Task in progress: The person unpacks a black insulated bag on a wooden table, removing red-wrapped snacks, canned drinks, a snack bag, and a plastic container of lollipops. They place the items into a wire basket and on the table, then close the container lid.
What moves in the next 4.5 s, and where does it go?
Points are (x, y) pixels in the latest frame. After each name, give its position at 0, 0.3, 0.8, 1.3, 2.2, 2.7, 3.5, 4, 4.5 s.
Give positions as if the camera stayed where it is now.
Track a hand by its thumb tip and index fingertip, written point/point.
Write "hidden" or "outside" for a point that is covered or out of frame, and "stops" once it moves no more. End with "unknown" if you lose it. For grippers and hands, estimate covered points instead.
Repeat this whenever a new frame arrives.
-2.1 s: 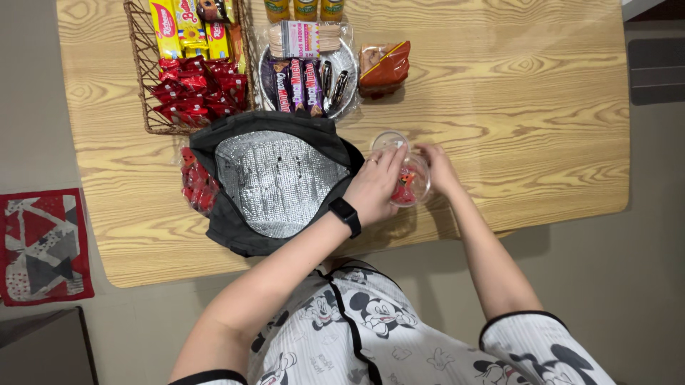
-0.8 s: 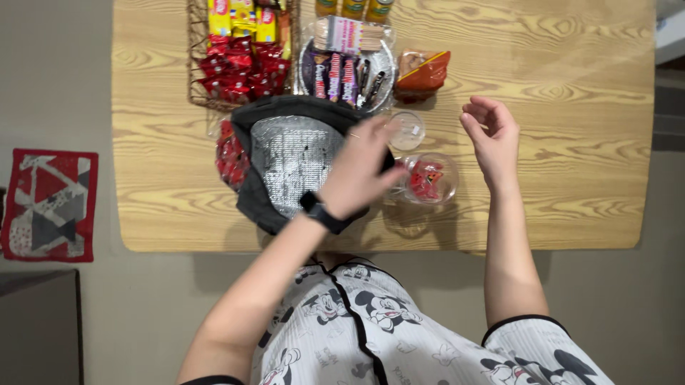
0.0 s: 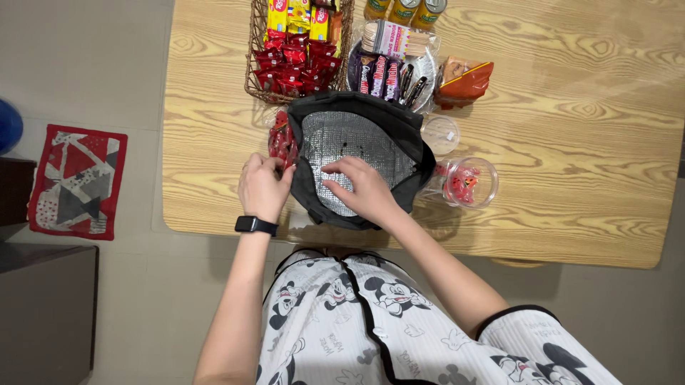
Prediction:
red watermelon lollipop: hidden (274, 168) (340, 156) (551, 167) (461, 177) (462, 176) hidden hidden hidden
red watermelon lollipop: hidden hidden hidden hidden hidden hidden (285, 163) (391, 145) (535, 177)
left hand: (291, 169)/(281, 168) (284, 168)/(281, 167) (334, 161)/(331, 151) (391, 158)/(386, 142) (320, 150)/(315, 140) (290, 174)/(280, 166) (293, 167)/(283, 168) (388, 153)/(391, 146) (510, 183)/(510, 148)
right hand: (326, 184)/(328, 171) (335, 181)/(337, 171) (342, 169)/(340, 131) (550, 167)/(562, 152) (454, 178)/(459, 173) (452, 179)/(461, 170) (471, 166)/(479, 160) (482, 165)/(489, 149) (526, 181)/(539, 163)

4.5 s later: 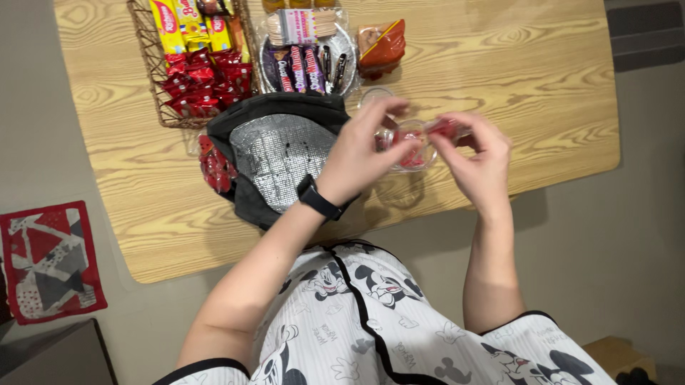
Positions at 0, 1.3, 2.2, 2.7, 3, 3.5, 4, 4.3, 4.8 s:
red watermelon lollipop: (442, 129) (399, 146) (396, 148) (403, 150) (401, 147) (399, 147) hidden hidden hidden
left hand: (413, 144)/(403, 109) (365, 153)/(362, 136) (354, 157)/(350, 141) (337, 152)/(332, 136) (285, 141)/(279, 128) (206, 170)/(200, 169) (230, 180)/(213, 178) (226, 181)/(216, 181) (224, 172)/(216, 169)
right hand: (436, 135)/(441, 115) (408, 142)/(401, 136) (404, 145)/(402, 144) (403, 153)/(402, 138) (400, 163)/(396, 153) (397, 155)/(396, 147) (386, 130)/(393, 128) (359, 130)/(366, 129) (271, 175)/(259, 138)

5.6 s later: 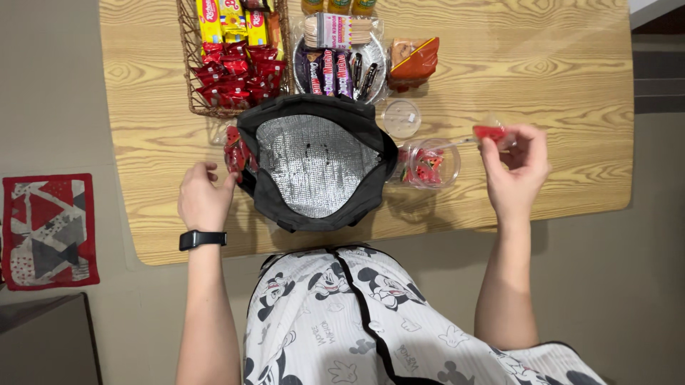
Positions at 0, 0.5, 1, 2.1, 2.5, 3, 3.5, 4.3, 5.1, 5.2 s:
red watermelon lollipop: (487, 133) (438, 156) (431, 160) hidden hidden hidden hidden hidden hidden hidden
red watermelon lollipop: hidden hidden (232, 173) (380, 156) (444, 156) (472, 146) (447, 149) (438, 154) (437, 158) (432, 160)
left hand: (234, 176)/(214, 171) (248, 173)/(227, 176) (239, 176)/(226, 178) (377, 164)/(384, 147) (420, 162)/(412, 140) (309, 137)/(302, 128) (272, 142)/(265, 137) (237, 152)/(228, 146) (243, 165)/(232, 162) (243, 164)/(232, 161)
right hand: (485, 138)/(505, 133) (442, 160)/(452, 154) (434, 168)/(435, 154) (428, 165)/(429, 133) (450, 163)/(453, 146) (475, 151)/(485, 142) (450, 156)/(459, 149) (444, 158)/(444, 148) (444, 159)/(448, 151) (439, 158)/(438, 149)

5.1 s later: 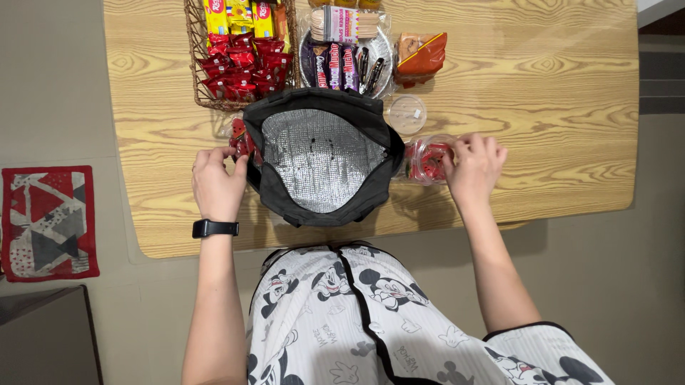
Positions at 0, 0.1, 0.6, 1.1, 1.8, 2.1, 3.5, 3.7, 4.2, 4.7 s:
red watermelon lollipop: hidden hidden hidden (245, 140) (231, 128) (307, 122) (450, 159) (447, 161) (441, 166) (439, 166)
left hand: (243, 157)/(233, 154) (243, 156)/(232, 153) (245, 158)/(235, 154) (260, 144)/(246, 142) (228, 137)/(224, 138) (293, 127)/(295, 117) (384, 141)/(383, 133) (376, 138)/(374, 132) (341, 135)/(339, 128) (321, 136)/(319, 129)
right hand: (447, 154)/(451, 146) (442, 153)/(441, 144) (440, 149)/(442, 145) (430, 140)/(434, 141) (372, 138)/(374, 132) (379, 147)/(386, 105) (460, 172)/(457, 159) (453, 179)/(444, 167) (450, 180)/(445, 172) (451, 176)/(440, 177)

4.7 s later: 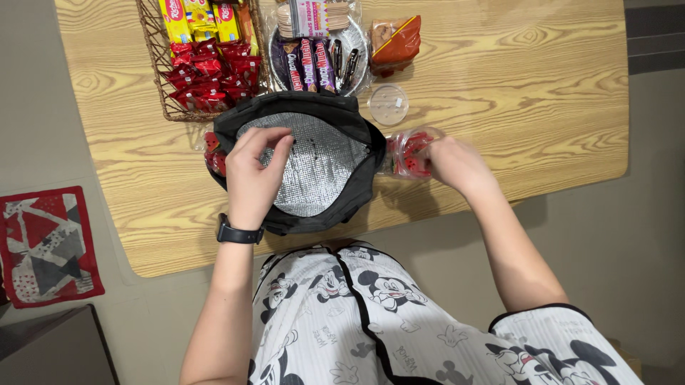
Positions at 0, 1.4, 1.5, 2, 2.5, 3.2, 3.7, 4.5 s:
red watermelon lollipop: hidden hidden hidden hidden hidden (217, 158) (217, 160) (358, 155)
left hand: (288, 139)/(286, 132) (278, 143)/(276, 135) (277, 143)/(275, 135) (266, 148)/(263, 141) (242, 151)/(238, 145) (227, 166)/(215, 162) (224, 161)/(213, 162) (350, 165)/(353, 150)
right hand: (433, 165)/(422, 165) (422, 171)/(417, 164) (422, 168)/(414, 162) (414, 168)/(410, 155) (411, 161)/(415, 162) (408, 132)/(416, 130) (390, 134)/(393, 136) (379, 171)/(367, 127)

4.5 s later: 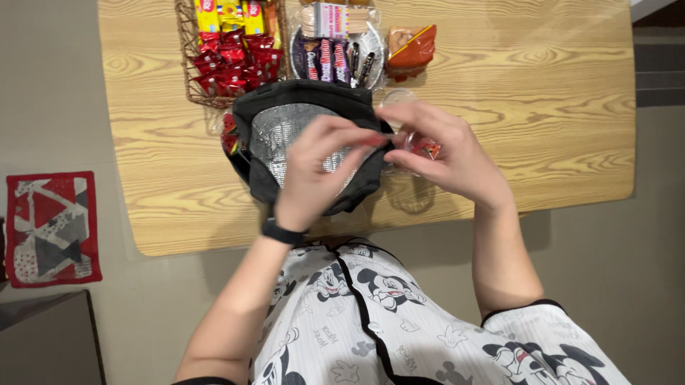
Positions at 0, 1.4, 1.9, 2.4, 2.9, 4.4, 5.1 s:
red watermelon lollipop: (374, 140) (471, 143) (467, 151) (466, 150) (439, 155) hidden hidden
left hand: (364, 150)/(369, 135) (432, 149)/(436, 144) (438, 146)/(439, 131) (434, 148)/(428, 145) (433, 150)/(421, 145) (211, 142)/(197, 130) (218, 150)/(210, 149)
right hand: (391, 158)/(383, 115) (465, 141)/(477, 136) (462, 154)/(474, 145) (460, 153)/(474, 148) (441, 157)/(446, 150) (413, 129)/(416, 125) (391, 133)/(393, 130)

